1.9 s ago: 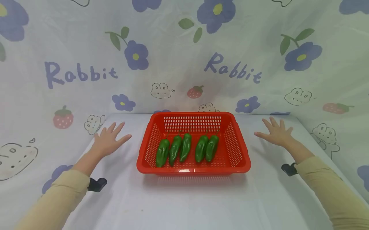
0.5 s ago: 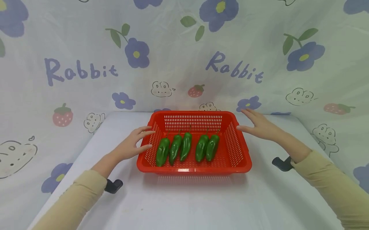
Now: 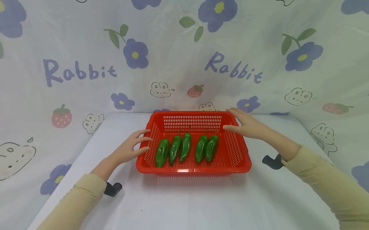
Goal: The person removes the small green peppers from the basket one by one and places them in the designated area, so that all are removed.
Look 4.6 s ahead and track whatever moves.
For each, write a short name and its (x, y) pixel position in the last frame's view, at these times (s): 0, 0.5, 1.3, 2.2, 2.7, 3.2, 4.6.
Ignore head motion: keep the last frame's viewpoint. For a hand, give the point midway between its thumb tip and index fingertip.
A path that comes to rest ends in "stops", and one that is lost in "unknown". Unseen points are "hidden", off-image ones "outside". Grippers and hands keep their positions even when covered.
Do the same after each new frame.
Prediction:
small green pepper: (212, 148) (212, 148) (212, 148) (210, 147) (210, 147) (210, 145) (220, 132)
right hand: (220, 119) (204, 123) (205, 135) (204, 141) (202, 139) (202, 138) (210, 122)

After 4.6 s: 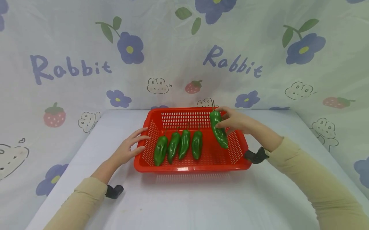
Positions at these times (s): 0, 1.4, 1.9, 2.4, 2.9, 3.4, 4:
small green pepper: (219, 129) (251, 121) (254, 126) (256, 132) (255, 135) (255, 138) (255, 139)
right hand: (210, 119) (246, 110) (249, 116) (251, 123) (250, 127) (249, 130) (250, 131)

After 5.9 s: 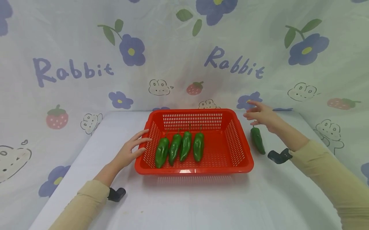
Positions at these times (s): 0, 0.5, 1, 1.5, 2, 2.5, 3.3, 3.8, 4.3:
small green pepper: (199, 146) (199, 146) (199, 146) (199, 146) (199, 146) (198, 147) (195, 147) (196, 145) (196, 137)
right hand: (241, 108) (218, 112) (203, 123) (194, 130) (192, 135) (191, 139) (185, 140) (186, 137) (187, 129)

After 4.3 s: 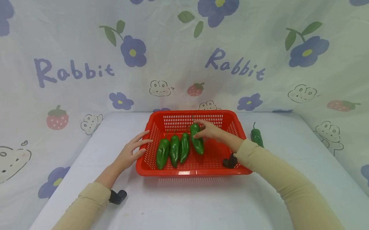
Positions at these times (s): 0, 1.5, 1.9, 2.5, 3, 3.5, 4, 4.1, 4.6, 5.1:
small green pepper: (197, 139) (228, 117) (241, 117) (257, 121) (264, 125) (268, 129) (269, 134) (270, 135) (269, 139) (268, 140)
right hand: (187, 130) (221, 105) (233, 107) (250, 111) (257, 115) (261, 119) (263, 125) (264, 126) (264, 129) (262, 131)

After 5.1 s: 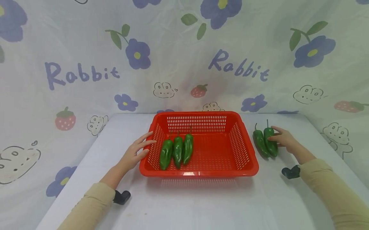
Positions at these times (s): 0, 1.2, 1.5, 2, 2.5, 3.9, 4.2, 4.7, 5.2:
right hand: (266, 133) (264, 134) (265, 133) (262, 127) (252, 114) (197, 123) (191, 131) (185, 139) (181, 139)

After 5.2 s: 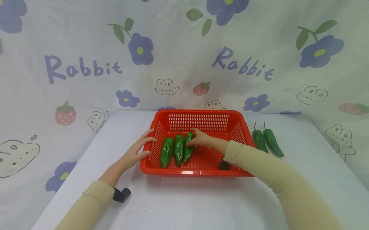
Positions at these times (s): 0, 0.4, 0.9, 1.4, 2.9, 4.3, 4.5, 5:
small green pepper: (190, 148) (190, 147) (189, 147) (189, 147) (198, 136) (234, 126) (240, 125) (255, 121)
right hand: (183, 137) (182, 138) (181, 139) (181, 139) (190, 126) (227, 113) (234, 112) (251, 106)

